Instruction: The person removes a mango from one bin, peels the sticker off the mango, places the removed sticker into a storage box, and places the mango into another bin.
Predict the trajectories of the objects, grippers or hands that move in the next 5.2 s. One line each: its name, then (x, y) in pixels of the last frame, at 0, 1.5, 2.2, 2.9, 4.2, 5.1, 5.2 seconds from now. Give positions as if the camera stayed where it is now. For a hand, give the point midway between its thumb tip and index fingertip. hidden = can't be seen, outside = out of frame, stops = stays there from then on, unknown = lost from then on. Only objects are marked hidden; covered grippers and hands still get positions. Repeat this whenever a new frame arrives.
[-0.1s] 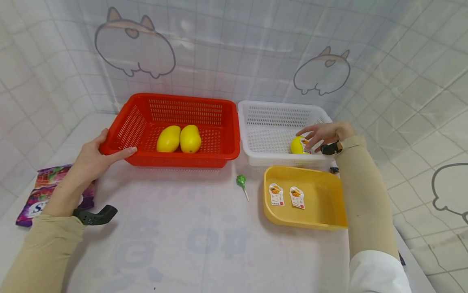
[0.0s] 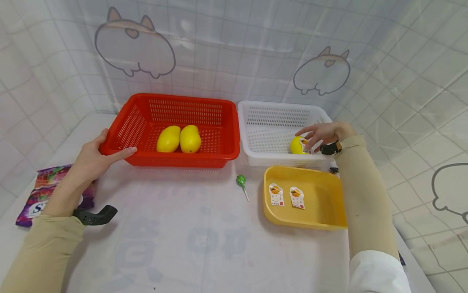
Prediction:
yellow mango: (299, 146) (293, 146) (290, 144) (293, 142) (293, 133) stops
white fruit sticker: (305, 145) (295, 143) (293, 142) (294, 137) (294, 126) (291, 129) (291, 130)
right hand: (295, 142) (287, 145) (285, 144) (286, 139) (286, 128) (283, 129) (283, 130)

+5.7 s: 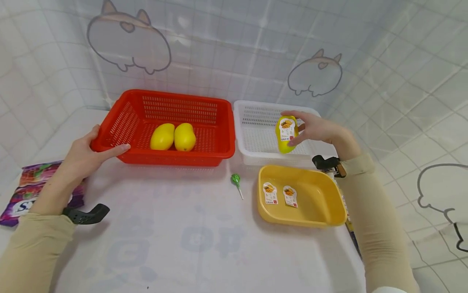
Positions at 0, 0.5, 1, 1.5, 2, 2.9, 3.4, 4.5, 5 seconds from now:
yellow mango: (286, 134) (287, 138) (278, 149) (262, 167) (252, 179) (228, 196) (217, 208) stops
white fruit sticker: (287, 129) (288, 133) (280, 145) (265, 163) (255, 174) (230, 192) (217, 204) stops
left hand: (100, 133) (100, 133) (100, 133) (100, 133) (99, 133) (99, 132) (99, 132) (194, 189) (208, 208)
right hand: (279, 129) (280, 132) (271, 144) (256, 162) (246, 172) (220, 190) (207, 203) stops

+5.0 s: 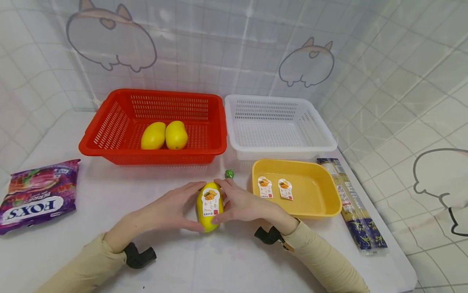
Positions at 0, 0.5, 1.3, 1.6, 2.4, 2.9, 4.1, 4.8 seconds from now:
right hand: (205, 201) (207, 201) (210, 195) (210, 193) stops

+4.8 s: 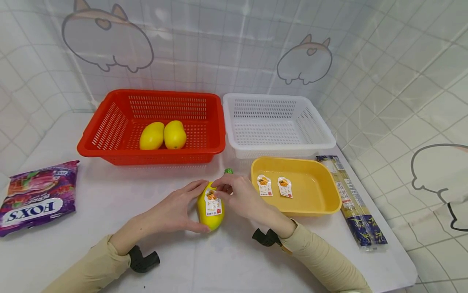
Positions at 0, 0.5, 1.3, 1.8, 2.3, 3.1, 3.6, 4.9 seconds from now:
white fruit sticker: (213, 203) (212, 200) (222, 197) (228, 188) (234, 182) (254, 172) (265, 170) (289, 185)
right hand: (206, 193) (205, 190) (213, 191) (222, 180) (231, 174) (251, 164) (263, 163) (285, 178)

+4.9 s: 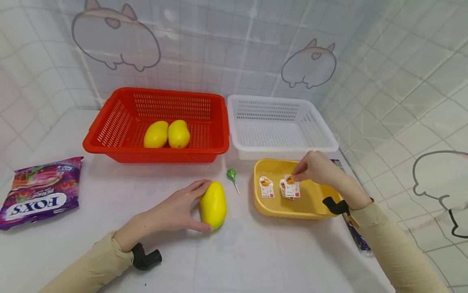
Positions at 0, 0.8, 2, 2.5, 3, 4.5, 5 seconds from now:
white fruit sticker: (291, 186) (296, 185) (301, 188) (303, 189) stops
right hand: (288, 180) (292, 179) (296, 181) (297, 184) (298, 185) (300, 192) (299, 190)

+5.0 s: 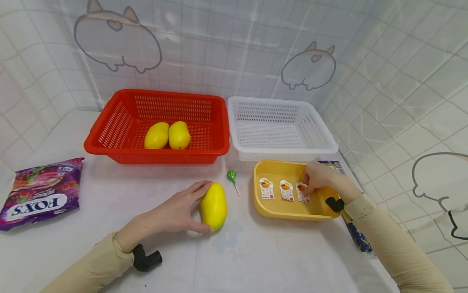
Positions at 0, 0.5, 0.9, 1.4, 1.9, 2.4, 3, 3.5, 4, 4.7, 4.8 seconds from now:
right hand: (299, 192) (300, 189) (301, 183) (281, 181) (251, 176) (223, 182) (212, 193) (208, 195) stops

